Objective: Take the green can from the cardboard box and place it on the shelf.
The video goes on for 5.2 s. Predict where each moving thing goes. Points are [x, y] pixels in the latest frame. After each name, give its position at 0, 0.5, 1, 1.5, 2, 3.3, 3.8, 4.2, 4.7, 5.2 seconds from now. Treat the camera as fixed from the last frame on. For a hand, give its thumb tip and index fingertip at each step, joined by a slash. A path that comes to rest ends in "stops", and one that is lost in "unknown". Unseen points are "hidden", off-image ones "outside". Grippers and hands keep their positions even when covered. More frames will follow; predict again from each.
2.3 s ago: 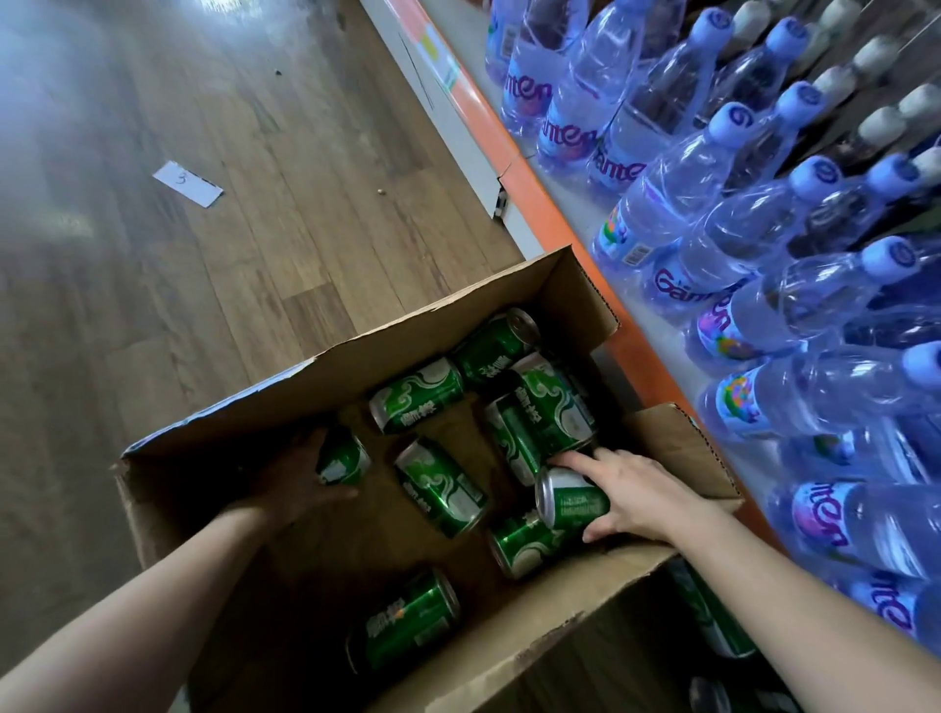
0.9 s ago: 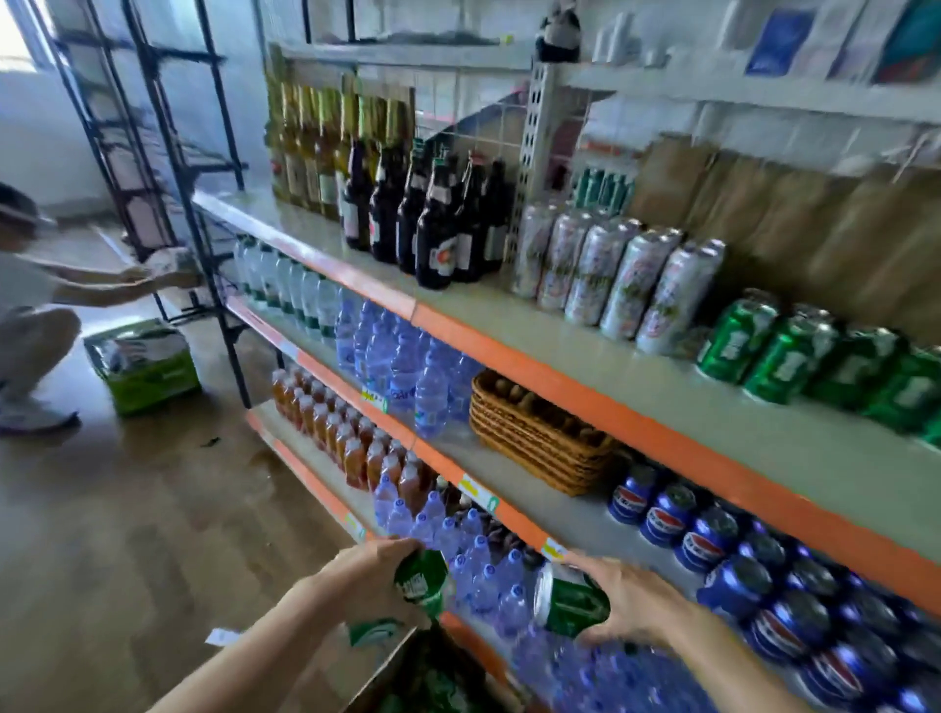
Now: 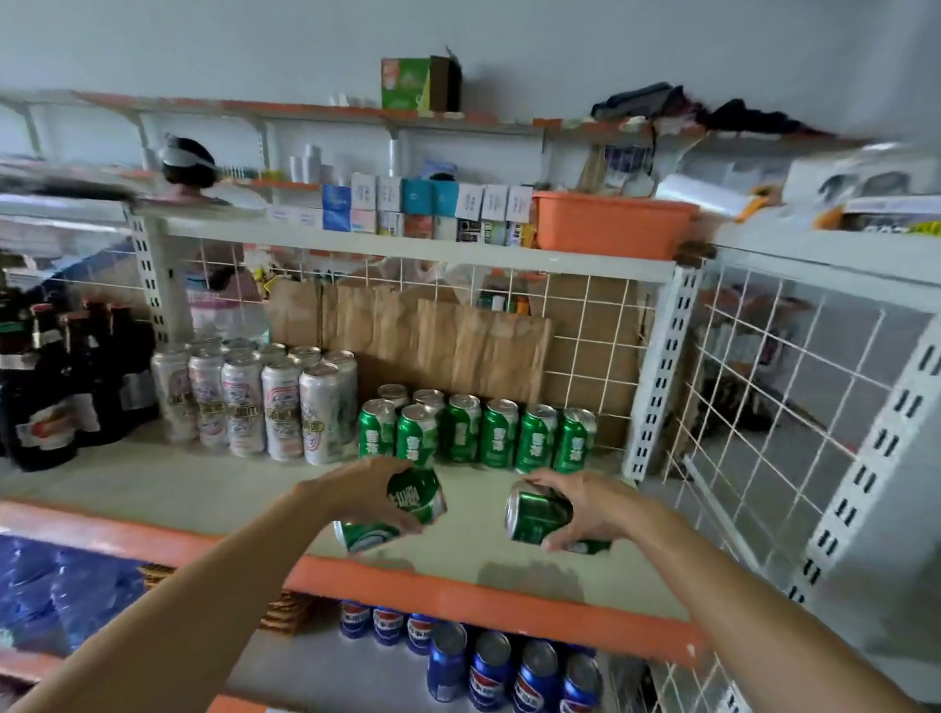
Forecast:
green beer can: [404, 503] [472, 469] [444, 460] [469, 434] [488, 416] [462, 419] [433, 453] [427, 445] [431, 428] [435, 429]
green beer can: [550, 519] [588, 545] [572, 546] [571, 532] stops
left hand: [423, 529]/[419, 477] [490, 504]/[483, 456] [477, 490]/[476, 438] [510, 479]/[517, 423] [493, 465]/[491, 417] [483, 476]/[480, 439] [402, 514]/[388, 485] [391, 508]/[375, 478] stops
right hand: [538, 544]/[521, 471] [577, 572]/[562, 508] [552, 561]/[551, 496] [494, 448]/[507, 432] [529, 432]/[528, 409] [483, 461]/[502, 424] [452, 495]/[469, 450] [449, 490]/[466, 449] [450, 469]/[471, 431] [451, 466]/[476, 433]

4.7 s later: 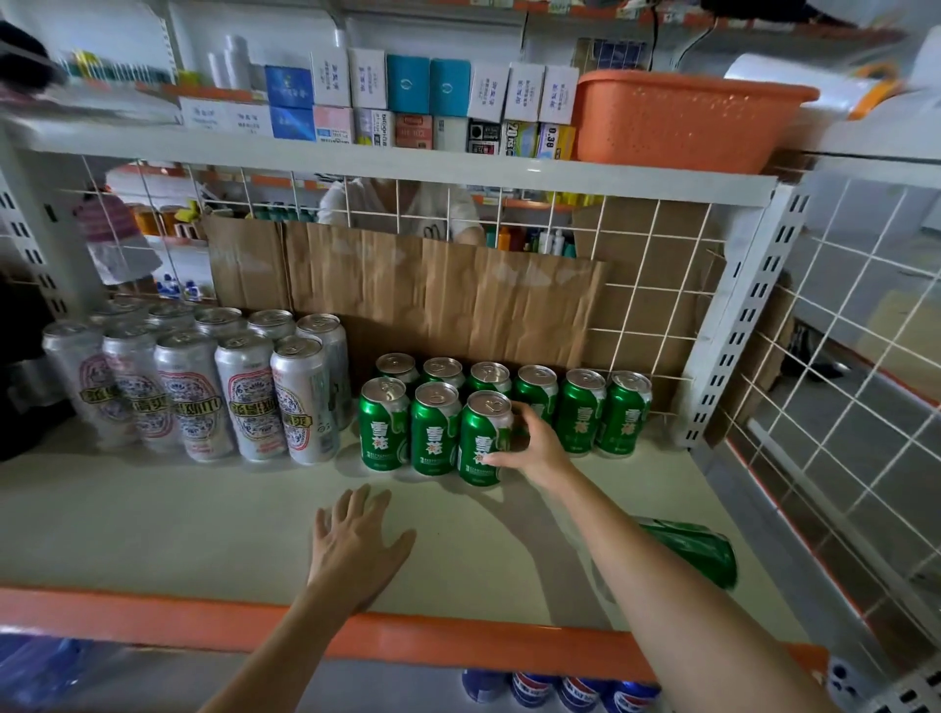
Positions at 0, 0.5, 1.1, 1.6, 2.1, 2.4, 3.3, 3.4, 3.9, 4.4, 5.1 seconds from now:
green beer can: [684, 553] [684, 553] [684, 553] [674, 562] [677, 561] [670, 570] [609, 509] [611, 503] [637, 522] [658, 550] [641, 527]
left hand: [412, 531]/[386, 482] [413, 530]/[388, 485] [415, 523]/[388, 486] [405, 524]/[387, 486] [398, 531]/[381, 482] [457, 543]/[431, 489] [596, 544]/[551, 465] [586, 535]/[554, 460] [623, 566]/[571, 477] [624, 587]/[593, 491] [630, 565]/[592, 498]
right hand: [482, 462]/[501, 410] [482, 456]/[505, 410] [487, 452]/[515, 407] [662, 575]/[660, 494] [682, 600]/[680, 524] [668, 596]/[672, 519] [611, 555]/[632, 439] [638, 558]/[650, 447] [649, 525]/[648, 451] [646, 526]/[620, 434] [651, 557]/[624, 467]

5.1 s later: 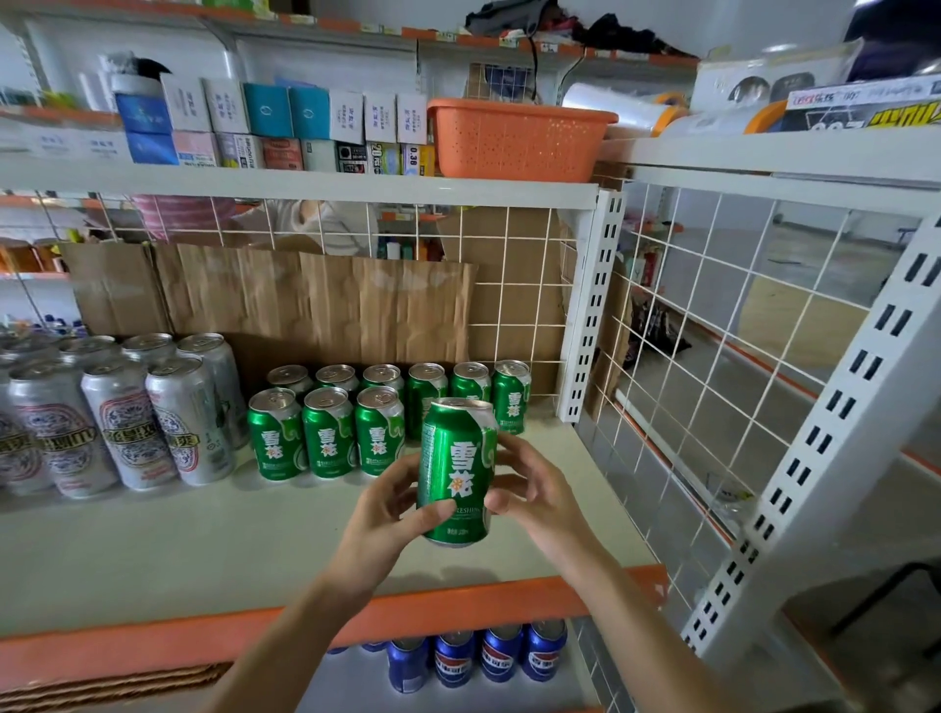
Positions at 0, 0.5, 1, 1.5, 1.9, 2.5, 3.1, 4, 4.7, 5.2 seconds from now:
green beer can: [457, 470] [454, 463] [458, 472] [431, 466] [432, 448] [430, 429] stops
left hand: [462, 507]/[452, 466] [459, 498]/[450, 457] [375, 534]/[356, 488] [355, 547]/[351, 490] [361, 545]/[350, 498] [353, 541]/[351, 499] [353, 542]/[351, 498] [382, 551]/[372, 492] outside outside
right hand: [479, 498]/[480, 436] [447, 519]/[460, 451] [444, 523]/[468, 460] [421, 514]/[446, 452] [425, 494]/[447, 435] [424, 473]/[443, 418] [422, 469]/[445, 424] [455, 545]/[475, 482] outside/[490, 660] outside

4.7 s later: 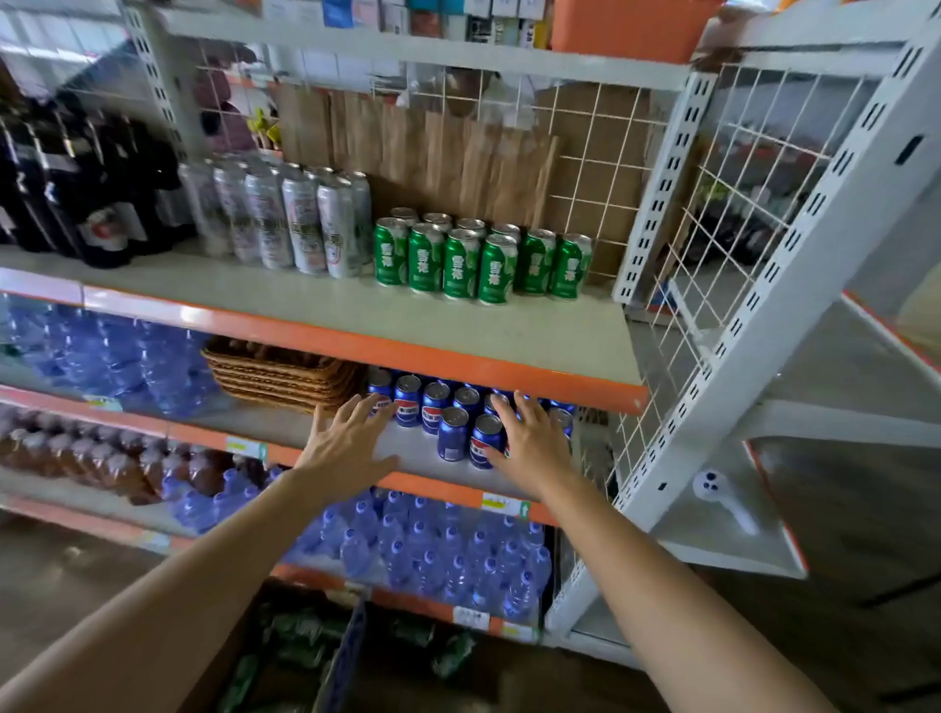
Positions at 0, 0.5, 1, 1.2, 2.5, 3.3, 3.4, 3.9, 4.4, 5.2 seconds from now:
green beer can: hidden outside outside outside [278, 712] outside outside [197, 669] [71, 553] [74, 354]
green beer can: hidden hidden [242, 631] [242, 631] [289, 627] [293, 635] [290, 638] [249, 594] [169, 483] [182, 319]
left hand: [401, 452]/[396, 393] [211, 572]/[181, 508] [37, 703]/[12, 644] outside/[31, 691] outside/[277, 679] outside/[268, 701] outside/[257, 702] [209, 683]/[193, 650] [91, 567]/[83, 528] [92, 379]/[86, 334]
right hand: [484, 443]/[497, 390] [327, 514]/[322, 451] [186, 600]/[182, 538] [207, 609]/[210, 554] [298, 647]/[304, 609] [301, 654]/[309, 619] [300, 657]/[306, 620] [259, 617]/[265, 570] [186, 516]/[201, 459] [217, 365]/[232, 308]

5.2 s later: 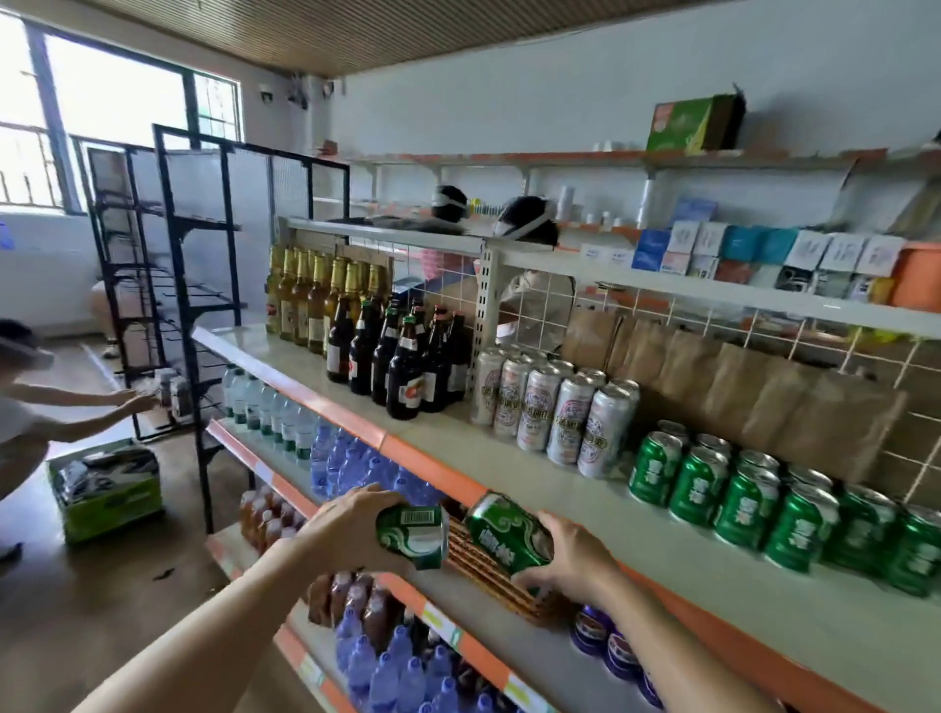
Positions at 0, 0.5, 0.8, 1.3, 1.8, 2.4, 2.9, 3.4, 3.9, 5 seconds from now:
green beer can: [410, 535] [646, 478] [758, 518] [812, 533] [823, 519] [883, 543] [885, 512] [863, 515] [882, 533] [884, 520]
green beer can: [510, 535] [756, 530] [893, 615] outside outside outside stops
left hand: [414, 563]/[412, 509] [668, 507]/[644, 450] [794, 553]/[748, 482] [866, 569]/[813, 503] [844, 544]/[824, 486] [896, 573]/[890, 511] [889, 489]/[853, 448] [877, 502]/[854, 465] [904, 519]/[905, 473] [911, 471]/[909, 458]
right hand: [509, 579]/[523, 512] [769, 574]/[767, 517] [906, 662]/[900, 600] outside outside [901, 537]/[910, 514] [936, 527]/[937, 514] [911, 528]/[912, 496] [867, 551]/[896, 507] [874, 536]/[898, 509]

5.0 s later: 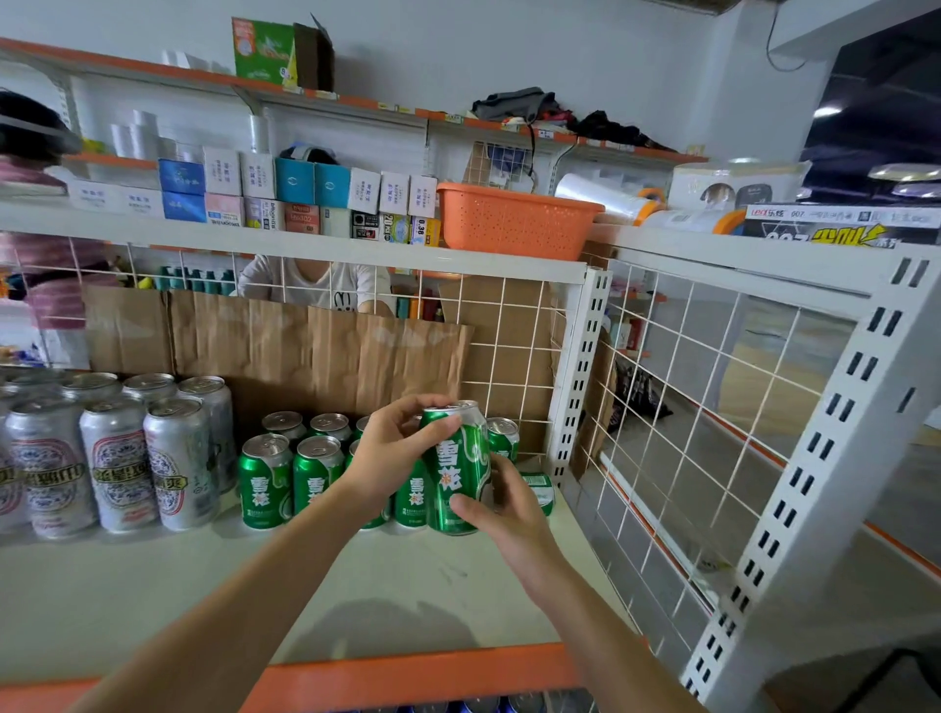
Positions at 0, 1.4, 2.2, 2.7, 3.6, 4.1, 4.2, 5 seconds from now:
green beer can: [457, 469] [460, 522] [454, 530] [457, 519] [461, 486] [462, 486] [461, 485] [461, 467]
left hand: [459, 423]/[459, 407] [489, 503]/[477, 475] [477, 531]/[471, 488] [480, 511]/[484, 467] [479, 473]/[484, 434] [478, 472]/[486, 433] [480, 475]/[488, 433] [528, 516]/[540, 462]
right hand: [444, 503]/[462, 458] [458, 581]/[501, 505] [492, 608]/[503, 542] [490, 603]/[504, 543] [503, 602]/[504, 545] [505, 601]/[504, 545] [505, 601]/[504, 545] [526, 582]/[524, 553]

